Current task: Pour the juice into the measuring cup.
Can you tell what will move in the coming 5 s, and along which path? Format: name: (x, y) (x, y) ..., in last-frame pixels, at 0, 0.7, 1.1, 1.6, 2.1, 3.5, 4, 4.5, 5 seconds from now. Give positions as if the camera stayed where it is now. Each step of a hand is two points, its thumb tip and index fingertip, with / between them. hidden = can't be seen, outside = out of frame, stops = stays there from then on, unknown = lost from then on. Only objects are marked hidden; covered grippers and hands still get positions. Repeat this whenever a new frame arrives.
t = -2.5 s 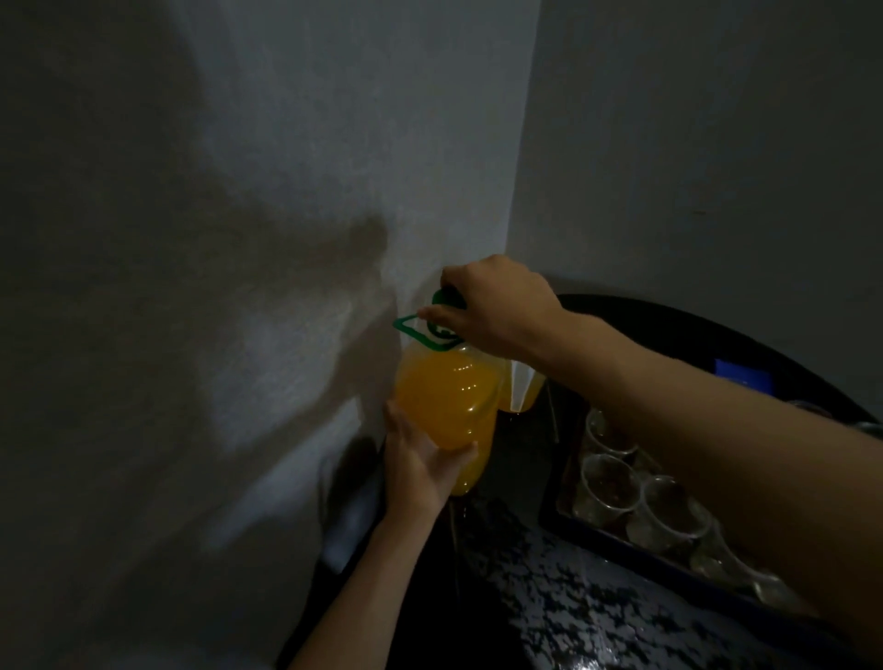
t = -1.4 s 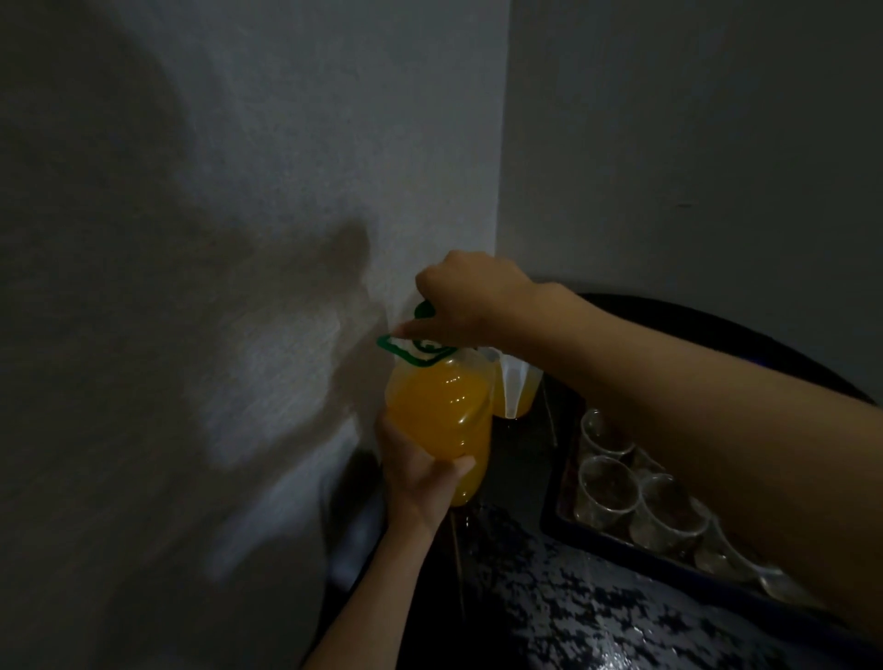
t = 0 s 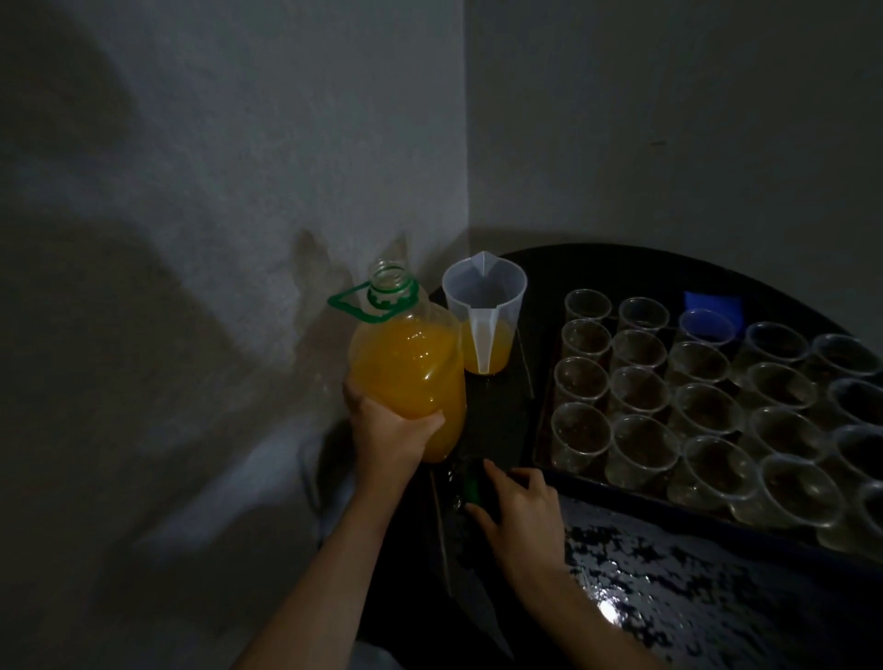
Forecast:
large juice bottle with green handle: (407, 370) (374, 380) (405, 364) (385, 324) (385, 315) (371, 343) (366, 344) (369, 345) (362, 338)
right hand: (467, 513)/(487, 460) (352, 331)/(352, 290) (398, 270)/(396, 272) (410, 164)/(404, 162) (466, 159)/(460, 160) (471, 233)/(467, 231) (474, 232)/(471, 233) (478, 231)/(475, 232) (475, 225)/(470, 226)

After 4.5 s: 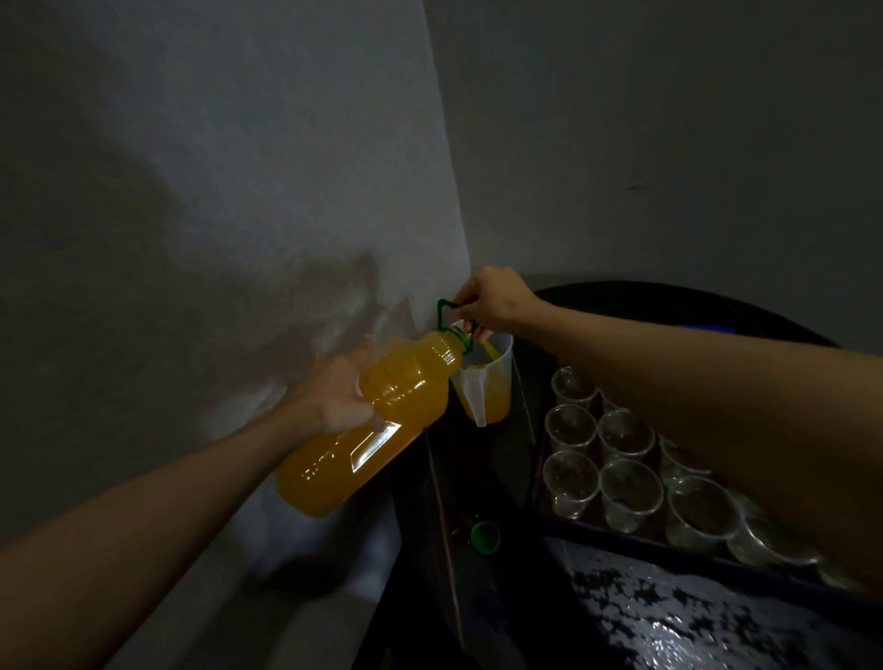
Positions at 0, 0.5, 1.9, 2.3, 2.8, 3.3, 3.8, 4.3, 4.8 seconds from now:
large juice bottle with green handle: (371, 421) (365, 416) (355, 411) (354, 410) (352, 405) (350, 400) (350, 399) (343, 397) (340, 397)
left hand: (390, 425)/(370, 331) (383, 422)/(364, 324) (374, 413)/(356, 320) (373, 414)/(356, 319) (371, 407)/(364, 317) (369, 403)/(359, 305) (367, 398)/(358, 301) (362, 397)/(354, 303) (357, 396)/(347, 300)
right hand: (459, 310)/(458, 309) (454, 306)/(452, 305) (448, 306)/(447, 302) (449, 305)/(447, 305) (452, 299)/(450, 299) (453, 295)/(453, 293) (457, 291)/(453, 290) (452, 291)/(449, 291) (447, 291)/(447, 292)

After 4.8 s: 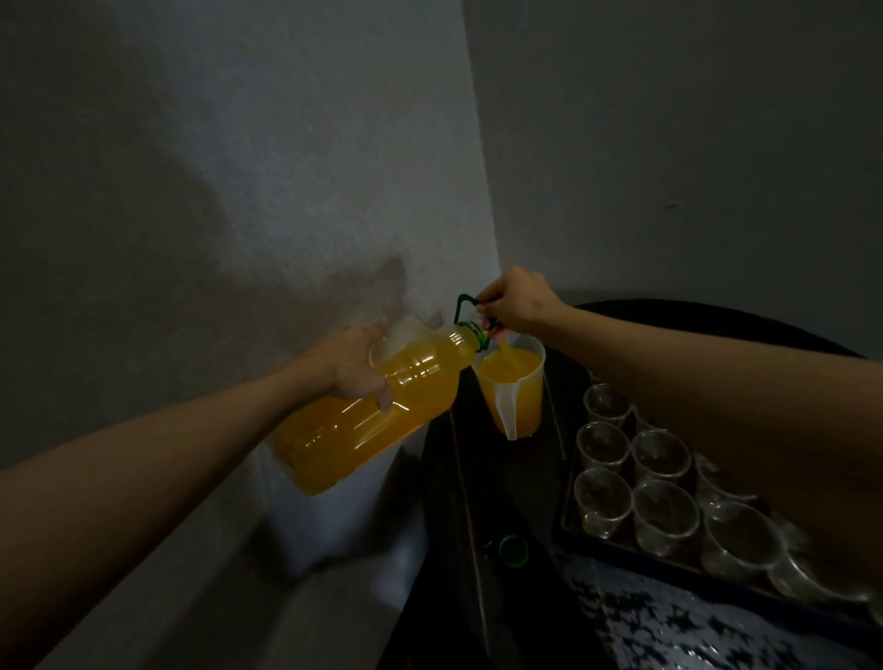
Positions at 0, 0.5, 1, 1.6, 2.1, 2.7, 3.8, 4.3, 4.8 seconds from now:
large juice bottle with green handle: (374, 406) (376, 403) (383, 403) (418, 407) (425, 425) (417, 453) (428, 445) stops
green bottle cap: (513, 551) (513, 551) (513, 551) (513, 551) (513, 551) (513, 551) (506, 547) (481, 382) (408, 355)
left hand: (391, 405)/(384, 314) (393, 402)/(385, 313) (404, 406)/(389, 322) (444, 419)/(385, 347) (460, 438)/(376, 399) (462, 470)/(375, 442) (466, 475)/(380, 452) (466, 459)/(361, 433) (444, 408)/(391, 386)
right hand: (480, 307)/(479, 308) (482, 307)/(481, 305) (488, 299)/(486, 300) (441, 288)/(434, 281) (404, 356)/(396, 345) (405, 426)/(384, 400) (492, 562)/(496, 520) (450, 383)/(477, 365) (390, 370)/(395, 331)

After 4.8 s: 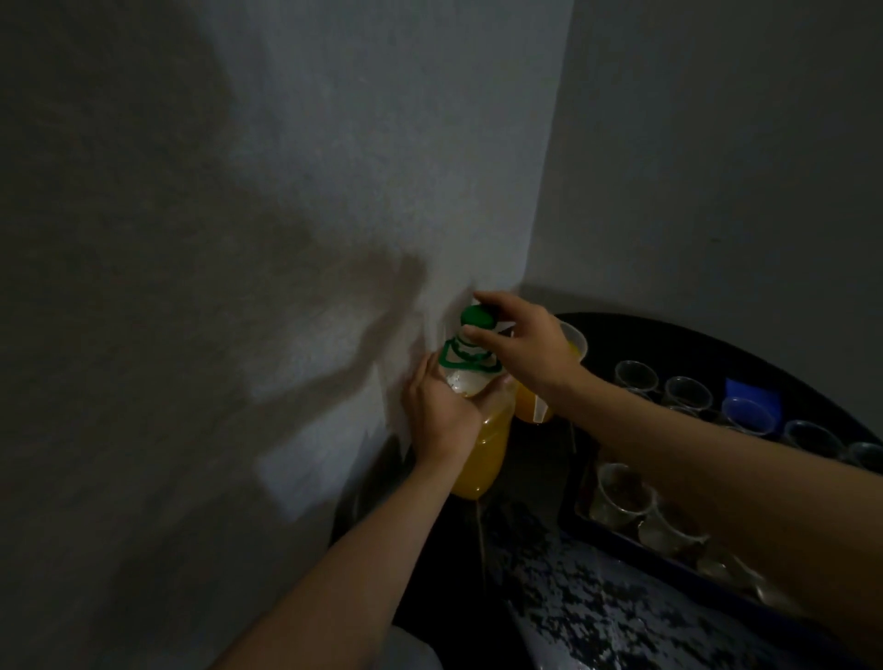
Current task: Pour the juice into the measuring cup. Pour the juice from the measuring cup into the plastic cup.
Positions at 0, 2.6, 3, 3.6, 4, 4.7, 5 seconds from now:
clear plastic measuring cup: (541, 388) (541, 388) (541, 388) (541, 388) (551, 357) (559, 357) (563, 359)
left hand: (511, 378)/(451, 345) (504, 375)/(454, 349) (500, 378)/(455, 357) (516, 495)/(498, 447) (572, 453)/(544, 409) (542, 371)/(514, 365) (537, 351)/(523, 353)
right hand: (469, 327)/(477, 289) (454, 320)/(496, 340) (452, 313)/(493, 335) (554, 360)/(575, 376) (548, 354)/(532, 380) (572, 355)/(564, 368) (579, 352)/(574, 368)

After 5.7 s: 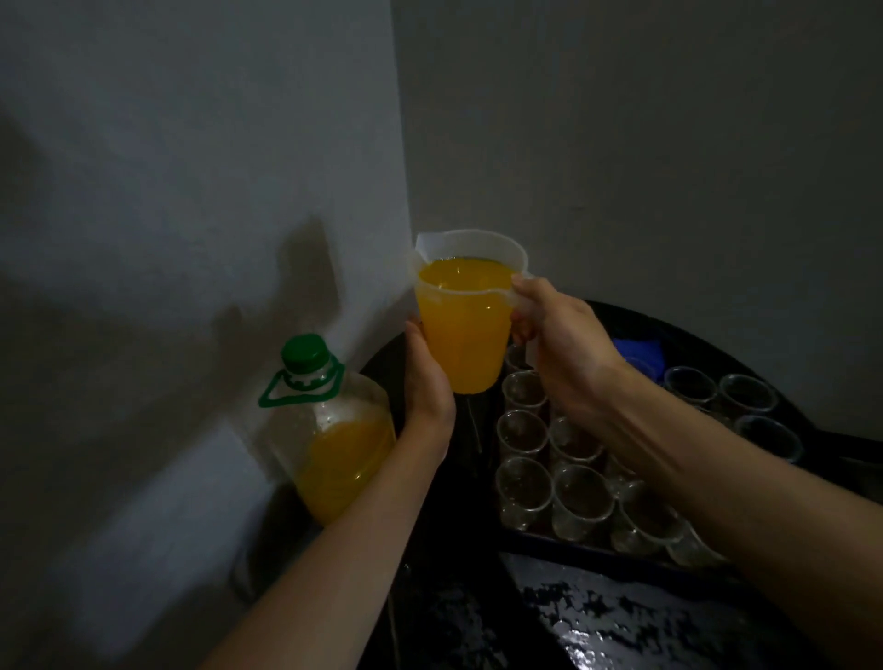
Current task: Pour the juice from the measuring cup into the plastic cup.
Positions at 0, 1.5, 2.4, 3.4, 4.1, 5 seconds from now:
clear plastic measuring cup: (468, 311) (738, 305) (679, 311) (668, 319) (682, 322) (674, 328)
left hand: (405, 323)/(426, 307) (614, 333)/(613, 322) (607, 336)/(604, 326) (605, 346)/(600, 328) (613, 350)/(609, 329) (610, 352)/(609, 333)
right hand: (514, 280)/(507, 303) (730, 262)/(713, 265) (686, 265)/(674, 272) (670, 262)/(666, 269) (676, 262)/(677, 269) (669, 265)/(663, 272)

